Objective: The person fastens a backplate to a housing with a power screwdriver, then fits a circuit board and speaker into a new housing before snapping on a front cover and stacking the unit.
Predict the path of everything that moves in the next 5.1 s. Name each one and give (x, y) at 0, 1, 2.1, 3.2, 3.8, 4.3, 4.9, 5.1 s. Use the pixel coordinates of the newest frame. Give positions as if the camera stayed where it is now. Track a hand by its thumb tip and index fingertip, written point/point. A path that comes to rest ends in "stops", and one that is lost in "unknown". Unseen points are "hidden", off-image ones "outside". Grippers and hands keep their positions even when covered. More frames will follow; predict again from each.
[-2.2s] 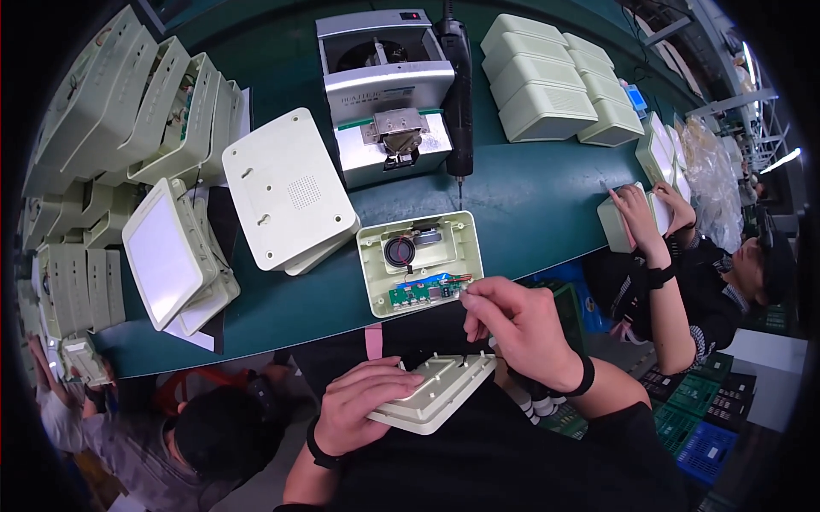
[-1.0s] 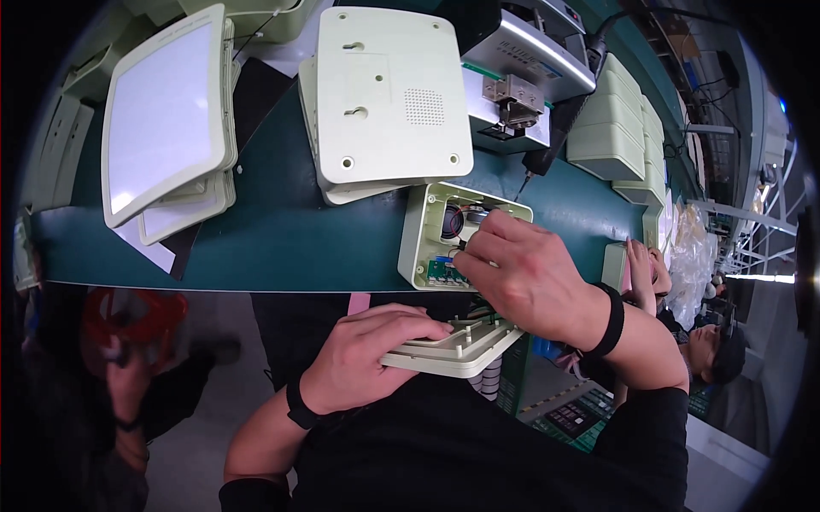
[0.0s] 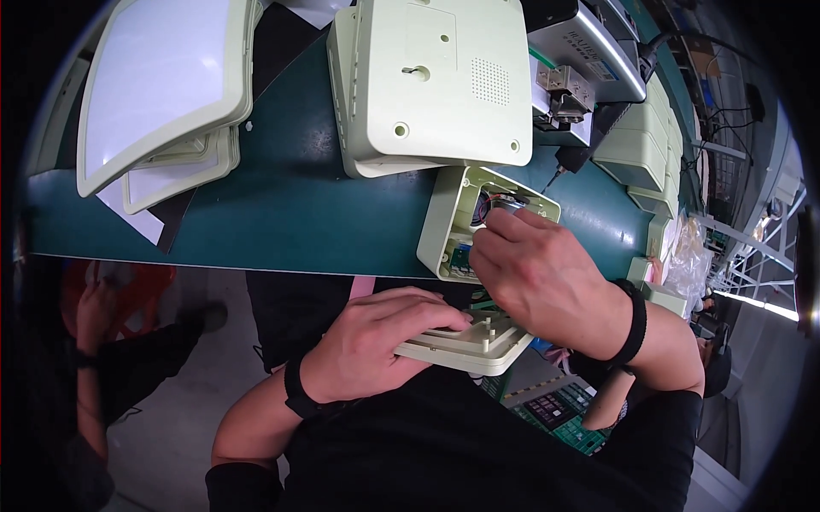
pale green housing with speaker and circuit board: (474, 224) (470, 219) (516, 169) (451, 217) (451, 218) (455, 218) (443, 215) (443, 202)
front cover with white panel: (468, 342) (471, 327) (532, 281) (505, 225) (502, 223) (509, 224) (487, 222) (491, 214)
left hand: (440, 343)/(454, 323) (450, 338)/(451, 298) (561, 215)/(527, 206) (456, 299)/(450, 284) (462, 300)/(452, 285) (465, 299)/(461, 277) (429, 325)/(425, 259) (449, 250)/(424, 180)
right hand: (498, 283)/(498, 269) (531, 255)/(527, 235) (506, 343)/(572, 221) (482, 299)/(536, 172) unknown

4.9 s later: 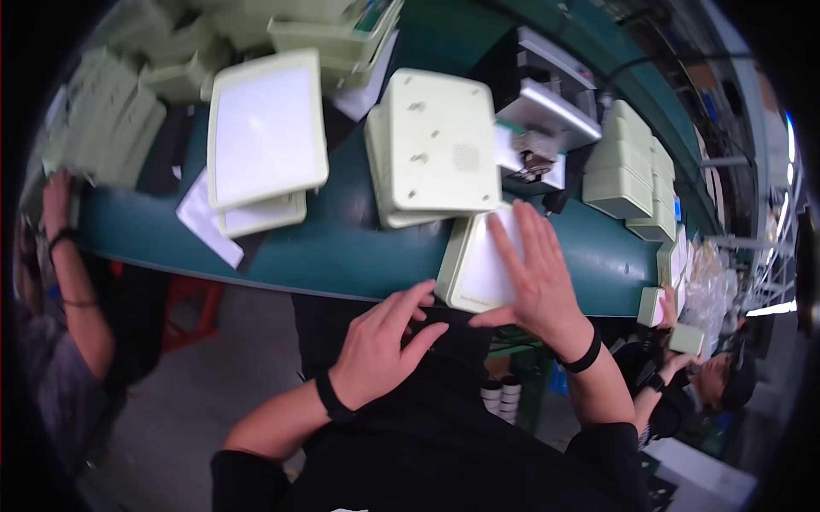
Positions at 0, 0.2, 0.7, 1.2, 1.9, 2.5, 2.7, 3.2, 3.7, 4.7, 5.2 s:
pale green housing with speaker and circuit board: (452, 260) (452, 250) (476, 278) (493, 268) (445, 100) (483, 124) stops
front cover with white panel: (487, 262) (489, 256) (465, 328) (478, 314) (375, 145) hidden hidden hidden hidden hidden hidden
front cover with white panel: (266, 129) (266, 129) (266, 129) (266, 129) (266, 129) (266, 129) (266, 129) (257, 126) (460, 276) (487, 306) (565, 316)
left hand: (445, 345)/(439, 292) (458, 285)/(436, 233) (465, 299)/(446, 259) (480, 335)/(436, 219) (414, 266)/(365, 166) (456, 220)/(396, 129) (305, 223)/(232, 171) (237, 187)/(213, 150) (237, 90)/(212, 10) (87, 154)/(76, 156) (69, 237)/(57, 240)
right hand: (478, 322)/(500, 219) (491, 290)/(542, 228) (483, 352)/(527, 300) (490, 331)/(548, 265) (407, 188)/(433, 107) (497, 210)/(550, 161) (451, 294)/(490, 219) (276, 219)/(323, 135) (470, 330)/(507, 241) (501, 338)/(512, 279) (566, 349)/(587, 293)

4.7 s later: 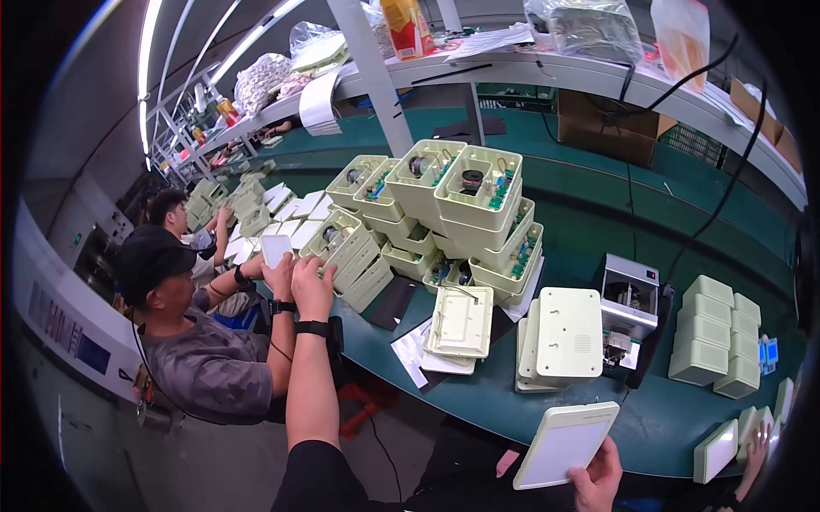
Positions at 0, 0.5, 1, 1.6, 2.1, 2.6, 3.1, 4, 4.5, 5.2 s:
pale green housing with speaker and circuit board: (333, 242) (362, 262) (589, 453) (572, 438) (583, 409) (581, 417) stops
front cover with white panel: (565, 445) (616, 455) (694, 448) (641, 419) (652, 414) (580, 476) (559, 499) (547, 489) (558, 484) (566, 478)
left hand: (332, 269)/(323, 265) (344, 319)/(339, 316) (547, 467)/(553, 462) (545, 486)/(553, 475) (576, 471)/(589, 447) (568, 496)/(588, 461) (526, 484)/(561, 476) (516, 485)/(548, 474) (527, 485)/(557, 467) (533, 486)/(562, 464)
right hand: (569, 470)/(590, 432) (611, 480)/(642, 442) (678, 477)/(696, 459) (627, 445)/(647, 434) (640, 444)/(660, 427) (578, 477)/(594, 450) (588, 465)/(587, 460) (590, 459)/(592, 450) (601, 440)/(601, 438) (601, 438)/(606, 439)

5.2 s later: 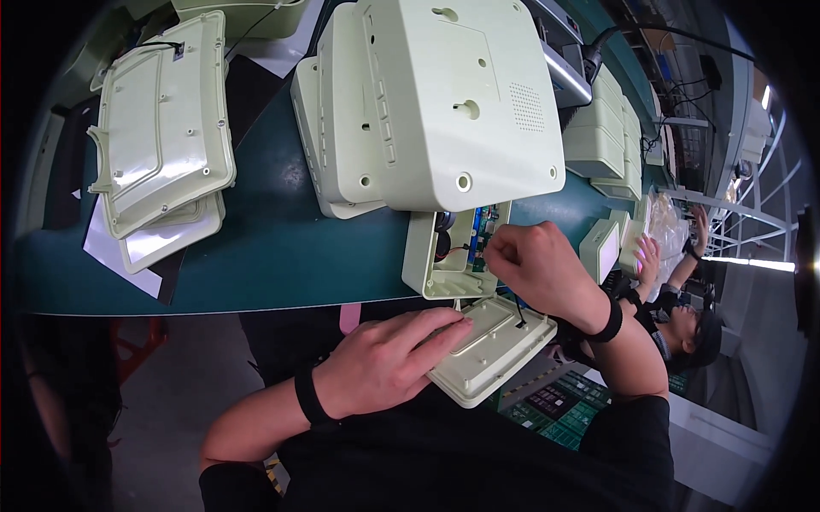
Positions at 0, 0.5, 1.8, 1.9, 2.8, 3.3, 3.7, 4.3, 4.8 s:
pale green housing with speaker and circuit board: (451, 251) (451, 251) (451, 251) (451, 251) (424, 242) (424, 234) (420, 239) (419, 217) (483, 276)
front cover with white panel: (492, 349) (494, 350) (512, 241) (519, 237) (468, 224) (472, 222) (471, 225) (444, 211) (445, 311)
left hand: (430, 357)/(468, 323) (432, 357)/(470, 323) (540, 256)/(524, 213) (545, 266)/(530, 216) (467, 310)/(460, 270) (462, 305)/(440, 297) (447, 330)/(439, 299) (429, 251)/(405, 192) (463, 314)/(428, 238)
right hand: (493, 255)/(499, 254) (493, 255)/(498, 255) (516, 316)/(569, 212) (518, 312)/(581, 205) (476, 299)/(489, 175) (478, 295)/(488, 172) (474, 298)/(479, 176) (463, 254)/(507, 192) (483, 331)/(514, 253)

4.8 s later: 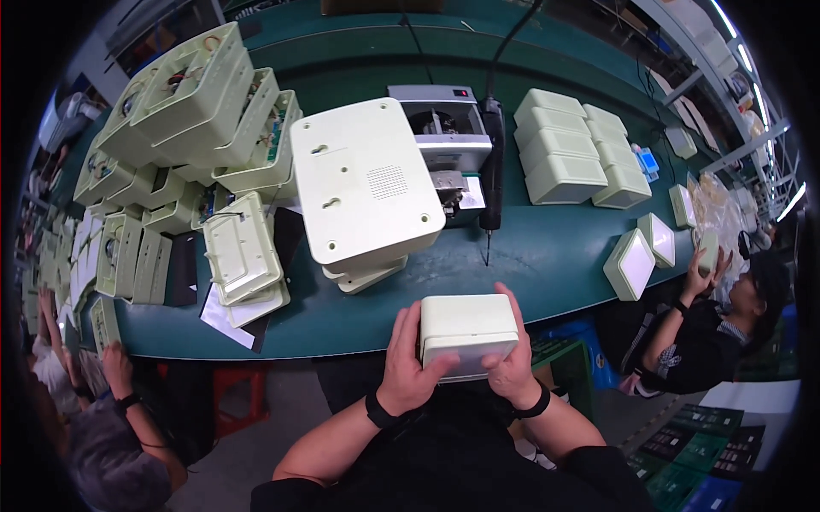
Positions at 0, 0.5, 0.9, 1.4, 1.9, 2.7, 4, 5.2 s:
pale green housing with speaker and circuit board: (468, 316) (463, 331) (442, 406) (349, 130) (355, 137) stops
front cover with white panel: (469, 357) (463, 370) (360, 418) (354, 212) (363, 230) (363, 230) (363, 230) hidden
pale green housing with speaker and circuit board: (118, 255) (118, 255) (118, 255) (118, 255) (117, 255) (365, 363) (445, 302) (445, 302)
front cover with white panel: (242, 247) (242, 247) (242, 247) (242, 247) (242, 247) (242, 247) (382, 414) (439, 390)
left hand: (453, 348)/(420, 297) (466, 377)/(422, 314) (436, 438)/(311, 329) (304, 341)/(266, 309) (132, 287)/(111, 288) (346, 415)/(340, 410) (346, 446)/(361, 436) (418, 408)/(421, 391)
right hand: (469, 357)/(495, 292) (463, 373)/(496, 312) (486, 437)/(532, 383) (408, 203)/(394, 149) (449, 326)/(473, 244) (415, 363)/(405, 325) (420, 369)/(422, 337) (471, 333)/(470, 327)

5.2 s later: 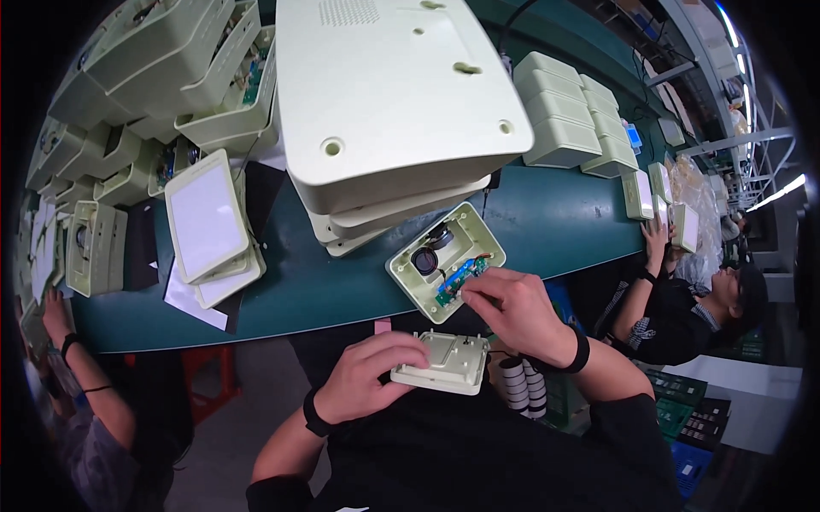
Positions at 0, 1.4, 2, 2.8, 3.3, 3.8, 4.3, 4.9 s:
front cover with white panel: (442, 362) (453, 352) (451, 351) (448, 349) (451, 347) (458, 352) (452, 333) (477, 295)
left hand: (417, 381)/(421, 363) (440, 375)/(452, 357) (448, 380)/(458, 363) (450, 375)/(461, 368) (454, 373)/(462, 366) (452, 360)/(455, 341) (434, 324)/(429, 297) (463, 254)/(454, 235)
right hand: (469, 298)/(466, 291) (470, 285)/(474, 284) (469, 287)/(478, 298) (471, 290)/(472, 307) (468, 291)/(468, 306) (495, 277)/(491, 281) (496, 268)/(498, 248) (497, 322)/(521, 217)

